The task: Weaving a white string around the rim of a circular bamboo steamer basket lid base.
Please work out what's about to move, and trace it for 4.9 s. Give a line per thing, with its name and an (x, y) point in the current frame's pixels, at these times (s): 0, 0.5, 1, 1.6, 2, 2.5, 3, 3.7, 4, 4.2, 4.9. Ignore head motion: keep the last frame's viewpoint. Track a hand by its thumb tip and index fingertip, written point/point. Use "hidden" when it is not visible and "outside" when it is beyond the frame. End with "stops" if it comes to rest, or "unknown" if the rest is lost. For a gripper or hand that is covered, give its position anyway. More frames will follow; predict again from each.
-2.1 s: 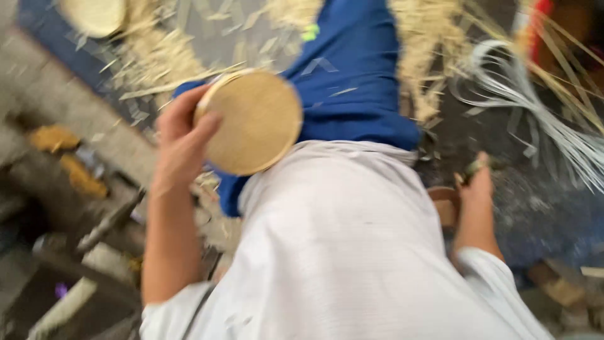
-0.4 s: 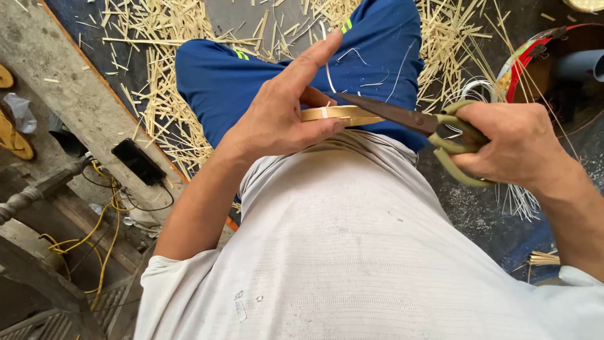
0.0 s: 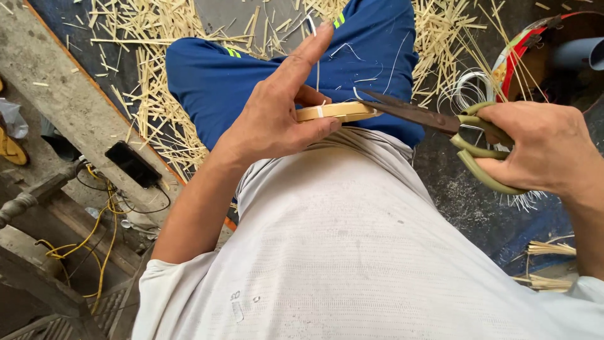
round woven bamboo lid with bound rim: (338, 112) (331, 79) (369, 56) (359, 55) (358, 57) (357, 57) (358, 50) (358, 69) outside hidden hidden
large scissors with olive handles: (451, 126) (476, 120) (398, 117) (426, 159) (420, 157) (418, 159) (434, 171) (432, 149) (431, 140) stops
left hand: (330, 124)/(325, 29) (311, 84)/(305, 44) (303, 87)/(302, 73) (362, 107)/(354, 103) (365, 106)/(353, 104) (366, 106)/(353, 104) (365, 109)/(356, 102) (358, 115)/(360, 105) (320, 56)/(334, 35) (366, 83)/(381, 69) outside
right hand: (466, 149)/(481, 116) (464, 151)/(484, 124) (392, 150)/(424, 136) (441, 174)/(425, 192) (439, 168)/(419, 194) (440, 166)/(416, 195) (410, 184)/(415, 178) (396, 75)/(391, 71) (576, 38)/(578, 20) (423, 85)/(434, 65) (434, 95)/(435, 92)

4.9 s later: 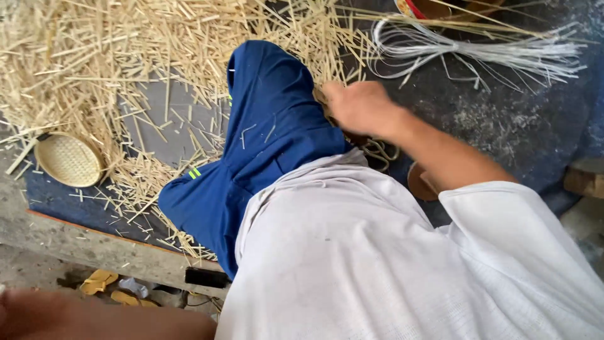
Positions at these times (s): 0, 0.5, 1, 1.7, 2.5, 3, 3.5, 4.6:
single white plastic string: hidden hidden (373, 44) (201, 141) (163, 243) (181, 207) (184, 208) (188, 214)
thin metal needle: hidden hidden hidden (265, 20) (186, 166) (182, 190) (189, 187) (190, 195)
left hand: (116, 225)/(109, 215) (193, 173)/(183, 168) (207, 166)/(201, 158) (149, 242)/(150, 246) (193, 203)/(172, 194) (178, 205)/(178, 205) (181, 207)/(177, 207) (181, 209)/(184, 208)
right hand: (332, 104)/(333, 99) (376, 73)/(383, 68) (361, 62)/(362, 59) (260, 25)/(264, 26) (183, 168)/(186, 162) (179, 184)/(182, 185) (187, 182)/(189, 180) (190, 190)/(191, 192)

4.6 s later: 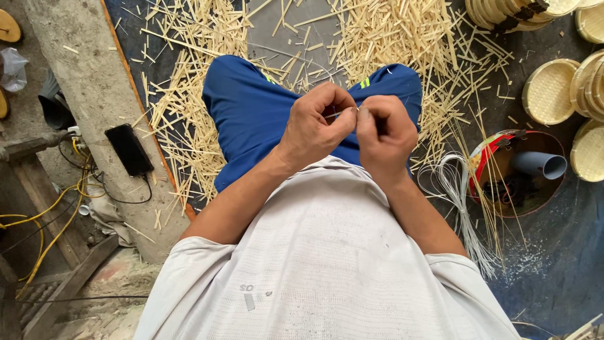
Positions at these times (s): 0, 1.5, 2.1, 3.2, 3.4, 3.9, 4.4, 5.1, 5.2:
single white plastic string: (335, 114) (300, 133) (353, 162) (375, 112) (375, 113) (371, 115) (367, 123) (353, 131) (352, 128)
thin metal needle: (359, 110) (397, 134) (406, 118) (425, 99) (422, 100) (418, 103) (411, 116) (378, 131) (375, 127)
left hand: (351, 110)/(350, 111) outside (358, 334)/(328, 329) (364, 118)/(365, 114) (361, 119)/(362, 115) (357, 119)/(356, 119) (363, 125)/(353, 124) (342, 135)/(340, 132) (340, 137)/(336, 134)
right hand: (365, 109)/(365, 111) (399, 135)/(390, 116) (398, 119)/(395, 110) (413, 107)/(408, 100) (410, 109)/(406, 99) (404, 111)/(399, 103) (386, 119)/(387, 117) (376, 130)/(387, 127) (373, 131)/(386, 129)

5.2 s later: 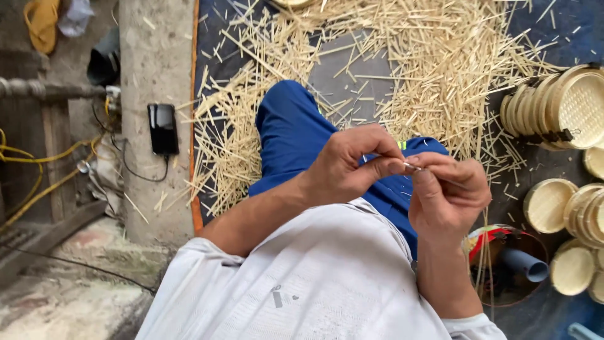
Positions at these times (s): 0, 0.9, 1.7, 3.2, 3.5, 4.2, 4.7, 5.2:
round woven bamboo lid with black binder clip: (294, 2) outside (321, 135) (374, 164) (368, 157) (362, 162) stops
single white plastic string: (408, 165) hidden (390, 121) (396, 91) (390, 91) (377, 93) (376, 92) (371, 91)
thin metal needle: (425, 171) hidden hidden (393, 98) (380, 91) (374, 103) (372, 104) (366, 130)
left hand: (398, 168)/(395, 165) outside (311, 95)/(315, 89) (339, 123)/(360, 113) (349, 123)/(352, 118) (363, 115)/(362, 116) stops
right hand: (422, 173)/(434, 175) (492, 229)/(486, 224) (386, 144)/(382, 138) (410, 74)/(401, 86) (393, 74)/(386, 87) (383, 75)/(380, 92) (382, 76)/(377, 93) (370, 100)/(373, 106)

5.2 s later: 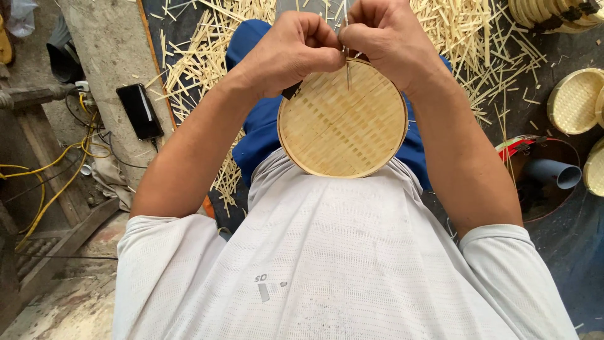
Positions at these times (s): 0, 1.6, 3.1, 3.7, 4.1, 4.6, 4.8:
round woven bamboo lid with black binder clip: (343, 117) (300, 72) (332, 92) (292, 48) (255, 26) (299, 42) (304, 70)
single white plastic string: (345, 19) (355, 131) (332, 84) (332, 57) (300, 79) (306, 37) (300, 82)
thin metal needle: (348, 72) hidden (339, 80) hidden hidden hidden hidden
left hand: (339, 59)/(337, 54) (271, 23)/(273, 12) (326, 63)/(326, 30) (250, 23)/(246, 4) outside outside (289, 14)/outside
right hand: (346, 32)/(351, 38) outside (346, 85)/(333, 80) (422, 131)/(430, 131) (462, 151)/(472, 146) (343, 95)/(341, 86) (354, 117)/(341, 106)

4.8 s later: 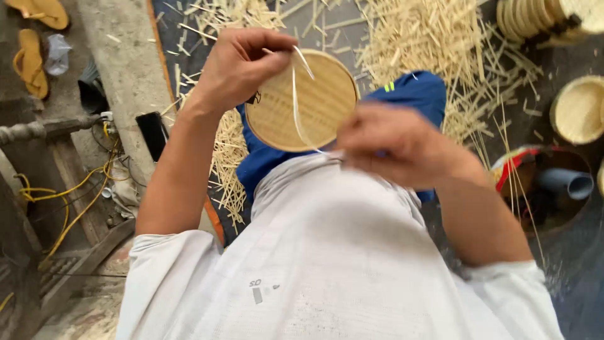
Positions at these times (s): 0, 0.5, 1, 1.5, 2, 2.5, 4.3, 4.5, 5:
round woven bamboo lid with black binder clip: (302, 101) (338, 135) (347, 136) (325, 126) (326, 130) (341, 133) (339, 138) stops
single white plastic string: (297, 113) (338, 99) (349, 95) (351, 82) (349, 84) (378, 79) (360, 90) (362, 91) (358, 99)
thin bamboo strip: hidden hidden hidden hidden (523, 206) (576, 102) (446, 30) (446, 34) (423, 21)
left hand: (285, 55)/(293, 41) (345, 99)/(343, 82) (349, 97)/(345, 89) (312, 80)/(313, 74) (314, 82)/(315, 75) (330, 82)/(327, 79) (347, 93)/(349, 87) (344, 97)/(346, 79) (341, 96)/(346, 86)
right hand: (347, 142)/(334, 134) (369, 89)/(366, 77) (375, 98)/(368, 90) (505, 154)/(508, 153) (503, 165)/(509, 164) (568, 134)/(568, 129) (494, 41)/(484, 38) (423, 62)/(412, 60) (401, 78)/(395, 68)

